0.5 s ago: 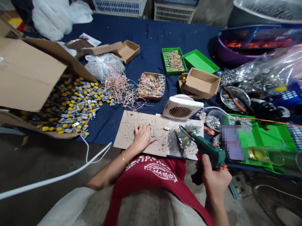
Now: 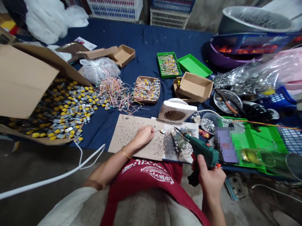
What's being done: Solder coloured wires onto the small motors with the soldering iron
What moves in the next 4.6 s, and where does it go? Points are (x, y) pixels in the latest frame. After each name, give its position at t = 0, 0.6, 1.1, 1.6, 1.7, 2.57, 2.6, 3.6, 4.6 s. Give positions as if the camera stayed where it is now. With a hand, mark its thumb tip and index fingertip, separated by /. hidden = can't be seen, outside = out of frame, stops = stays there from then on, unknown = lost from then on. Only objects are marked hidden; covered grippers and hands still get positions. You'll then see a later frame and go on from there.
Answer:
small motor with yellow cap: (162, 131) (162, 131) (162, 131) (158, 132) (158, 132) (149, 97) (150, 95) hidden hidden
thin coloured wire lead: hidden hidden hidden hidden hidden hidden hidden (111, 112) (119, 134)
left hand: (151, 133)/(153, 134) (154, 136)/(152, 137) (153, 134)/(153, 134) (151, 134)/(150, 139) (152, 135)/(151, 140) (146, 99)/(146, 106) (146, 96)/(146, 103) (128, 117)/(127, 117) (119, 104)/(116, 101)
right hand: (197, 154)/(196, 160) (196, 154)/(194, 164) (195, 155)/(195, 163) (195, 155)/(194, 162) (195, 155)/(194, 163) (195, 153)/(193, 160) (196, 153)/(193, 160) (195, 148)/(199, 161) (198, 152)/(199, 162)

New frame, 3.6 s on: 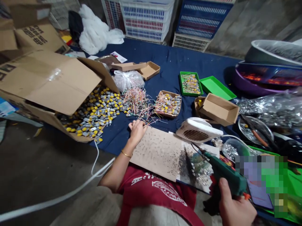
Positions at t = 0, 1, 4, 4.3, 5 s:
green soldering gun: (226, 175) (230, 180) (228, 178) (227, 177) (235, 184)
thin coloured wire lead: (148, 124) (157, 148) stops
left hand: (147, 126)/(145, 126) (141, 112)/(138, 109) (124, 120)/(121, 116) (125, 121)/(124, 119) (154, 132)/(156, 132)
right hand: (220, 177)/(222, 193) (222, 182)/(222, 195) (220, 183)/(222, 185) (219, 183)/(221, 181) (225, 186)/(224, 188)

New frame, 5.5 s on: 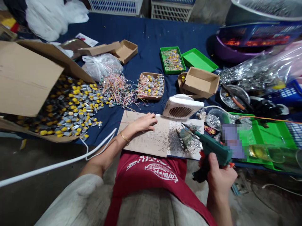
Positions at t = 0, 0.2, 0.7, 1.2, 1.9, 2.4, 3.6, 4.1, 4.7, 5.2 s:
green soldering gun: (215, 149) (215, 149) (217, 148) (217, 152) (213, 152) (219, 155) (215, 154) (211, 151) (209, 148) (214, 151)
small motor with yellow cap: hidden hidden (147, 131) (148, 132) (160, 135) stops
small motor with yellow cap: hidden hidden (155, 120) (155, 120) (155, 120) hidden (160, 131) stops
small motor with yellow cap: hidden hidden (149, 123) (149, 123) (149, 123) hidden hidden (149, 124) (149, 122) (160, 126)
left hand: (154, 130)/(155, 125) (154, 137)/(160, 122) (143, 137)/(142, 134) (150, 133)/(147, 132) (157, 137)/(161, 135) (159, 122)/(159, 123) (155, 132)/(156, 127) (149, 126)/(150, 124) (149, 127)/(151, 125) (157, 126)/(159, 128)
right hand: (208, 151)/(207, 156) (208, 151)/(206, 155) (209, 152)/(209, 155) (210, 155)/(209, 157) (208, 155)/(206, 157) (213, 158)/(210, 160) (209, 157)/(207, 159) (205, 152)/(202, 156) (203, 151)/(200, 155) (208, 154)/(205, 158)

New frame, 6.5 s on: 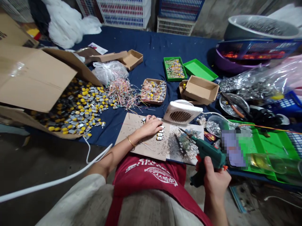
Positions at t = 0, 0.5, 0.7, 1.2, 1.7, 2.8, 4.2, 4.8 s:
green soldering gun: (209, 153) (213, 151) (212, 152) (213, 154) (216, 157) (217, 156) (213, 154) (217, 158)
small motor with yellow cap: hidden (146, 121) (147, 123) (151, 126) hidden hidden (162, 127) (162, 127)
small motor with yellow cap: (143, 119) (143, 119) (143, 119) (143, 119) (143, 119) (143, 119) (146, 121) (164, 124)
left hand: (163, 127)/(163, 127) (145, 122)/(144, 122) (148, 125)/(147, 124) (150, 126)/(150, 126) (162, 125)/(163, 127) (163, 133)/(163, 130) (147, 122)/(150, 121) (162, 127)/(165, 123)
right hand: (204, 155)/(203, 161) (206, 154)/(205, 160) (206, 154)/(203, 159) (207, 156)/(206, 160) (210, 158)/(208, 163) (211, 158)/(209, 164) (207, 156)/(205, 161) (212, 159)/(208, 164)

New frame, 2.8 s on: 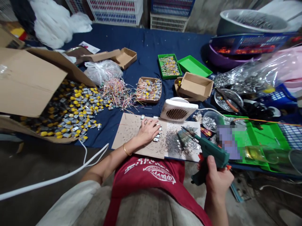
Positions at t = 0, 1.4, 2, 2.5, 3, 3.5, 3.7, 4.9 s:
green soldering gun: (213, 151) (209, 149) (213, 153) (212, 152) (194, 154) (184, 148) stops
smartphone: (229, 143) (229, 143) (229, 143) (229, 143) (229, 143) (229, 143) (229, 143) (227, 136)
small motor with yellow cap: (143, 117) (143, 120) (160, 123) stops
left hand: (160, 131)/(160, 128) (143, 121)/(146, 120) (159, 126)/(162, 122) (162, 134)/(164, 126) (193, 193)/(189, 180) (182, 177)/(175, 171) (180, 175)/(174, 170) (177, 173)/(172, 170)

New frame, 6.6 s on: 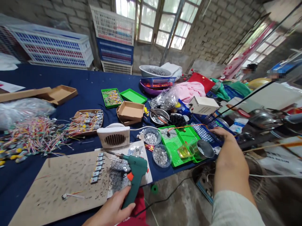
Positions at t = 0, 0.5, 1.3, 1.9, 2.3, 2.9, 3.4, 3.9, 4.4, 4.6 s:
green soldering gun: (137, 167) (134, 168) (123, 173) (121, 180) (121, 184) (112, 197) (116, 196) (149, 196) (156, 199) (155, 198)
thin coloured wire lead: (73, 195) (73, 195) (82, 197) (83, 191) (83, 191) (89, 185) (89, 185) (108, 202) (123, 193) (124, 195)
left hand: (132, 203)/(134, 196) (129, 207)/(128, 204) (76, 189)/(78, 189) (79, 188)/(80, 191) (77, 189)/(80, 193) (85, 186)/(87, 188) (85, 187)/(87, 188) (107, 187)/(108, 189) (121, 181)/(122, 183) (121, 181)/(122, 183)

